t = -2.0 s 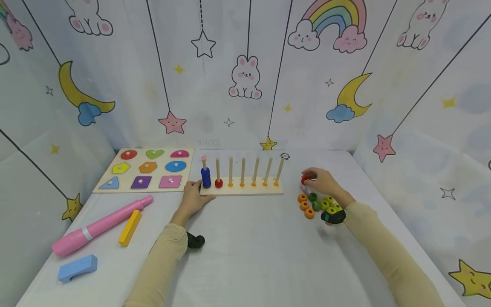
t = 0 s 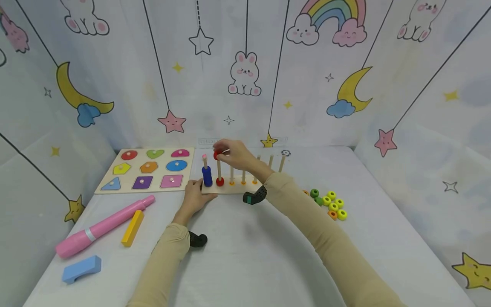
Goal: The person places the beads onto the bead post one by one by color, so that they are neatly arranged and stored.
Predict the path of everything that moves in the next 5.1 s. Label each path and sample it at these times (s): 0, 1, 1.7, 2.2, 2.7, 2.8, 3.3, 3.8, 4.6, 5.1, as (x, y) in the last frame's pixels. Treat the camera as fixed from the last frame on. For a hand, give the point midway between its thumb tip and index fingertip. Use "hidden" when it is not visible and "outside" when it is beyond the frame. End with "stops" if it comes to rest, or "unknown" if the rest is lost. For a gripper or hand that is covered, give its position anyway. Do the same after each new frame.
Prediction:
red bead: (217, 155) (220, 177) stops
green bead: (315, 194) (315, 194) (315, 194) (315, 194) (313, 193) (313, 193) (313, 189) (299, 158) (241, 148) (232, 154)
right hand: (216, 152) (260, 137) (310, 163) (313, 186) (313, 190) (313, 189) (314, 187) (300, 155) (241, 145) (231, 151)

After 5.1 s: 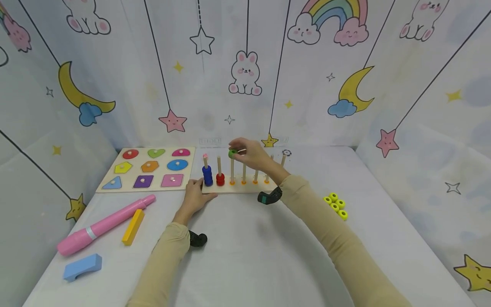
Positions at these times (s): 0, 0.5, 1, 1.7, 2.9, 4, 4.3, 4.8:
green bead: (232, 153) (232, 182) stops
green bead: (319, 203) (319, 203) (319, 203) (319, 203) (319, 198) (285, 147) (264, 144) (235, 150)
right hand: (231, 151) (242, 145) (280, 136) (308, 167) (317, 199) (284, 144) (262, 143) (233, 150)

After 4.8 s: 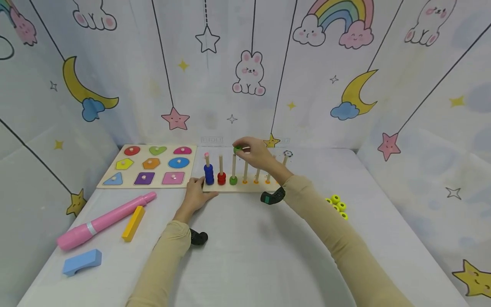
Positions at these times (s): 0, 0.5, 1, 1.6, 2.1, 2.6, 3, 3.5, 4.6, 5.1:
green bead: (237, 149) (234, 165) (233, 176) stops
orange bead: (305, 196) (305, 196) (305, 196) (305, 196) (305, 196) (305, 196) (305, 198) (304, 184) (262, 147) (248, 154)
right hand: (236, 149) (233, 151) (256, 139) (301, 153) (304, 182) (307, 194) (306, 196) (304, 181) (262, 144) (247, 153)

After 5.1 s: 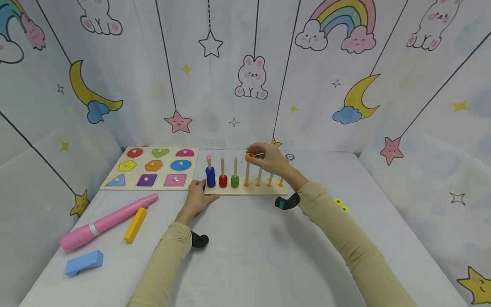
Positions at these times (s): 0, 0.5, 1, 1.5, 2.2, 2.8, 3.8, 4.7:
orange bead: (250, 157) (246, 184) stops
orange bead: (308, 209) (308, 209) (308, 209) (308, 209) (307, 211) (306, 210) (273, 151) (249, 158)
right hand: (249, 155) (256, 151) (287, 146) (310, 172) (305, 208) (305, 208) (274, 148) (247, 156)

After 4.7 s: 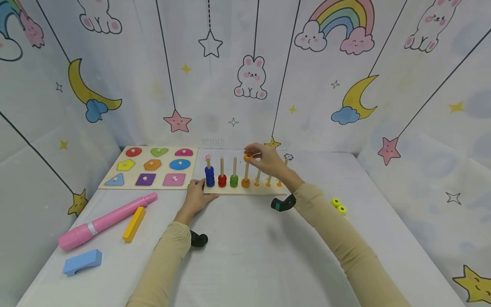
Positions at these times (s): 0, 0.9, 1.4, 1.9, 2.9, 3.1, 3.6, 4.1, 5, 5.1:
orange bead: (249, 158) (246, 179) stops
orange bead: (314, 217) (314, 217) (314, 217) (314, 217) (309, 206) (308, 188) (292, 154) (261, 151) (246, 174) (246, 174)
right hand: (246, 155) (289, 148) (309, 174) (309, 205) (308, 205) (307, 187) (292, 152) (260, 149) (250, 151) (254, 149)

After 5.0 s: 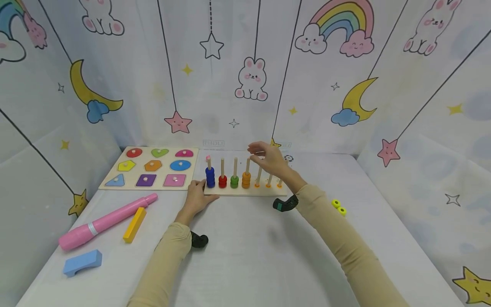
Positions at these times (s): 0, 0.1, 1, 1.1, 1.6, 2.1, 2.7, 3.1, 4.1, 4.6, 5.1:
orange bead: (333, 222) (333, 222) (333, 222) (333, 222) (333, 222) (333, 222) (333, 222) (332, 222) (314, 188) (284, 154) (255, 152)
right hand: (251, 152) (254, 150) (318, 161) (323, 166) (336, 193) (336, 203) (337, 199) (334, 219) (314, 187) (284, 152) (255, 150)

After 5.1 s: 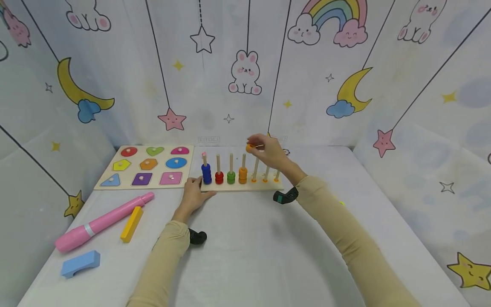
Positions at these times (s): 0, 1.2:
orange bead: (250, 148) (243, 167)
right hand: (249, 145) (286, 141)

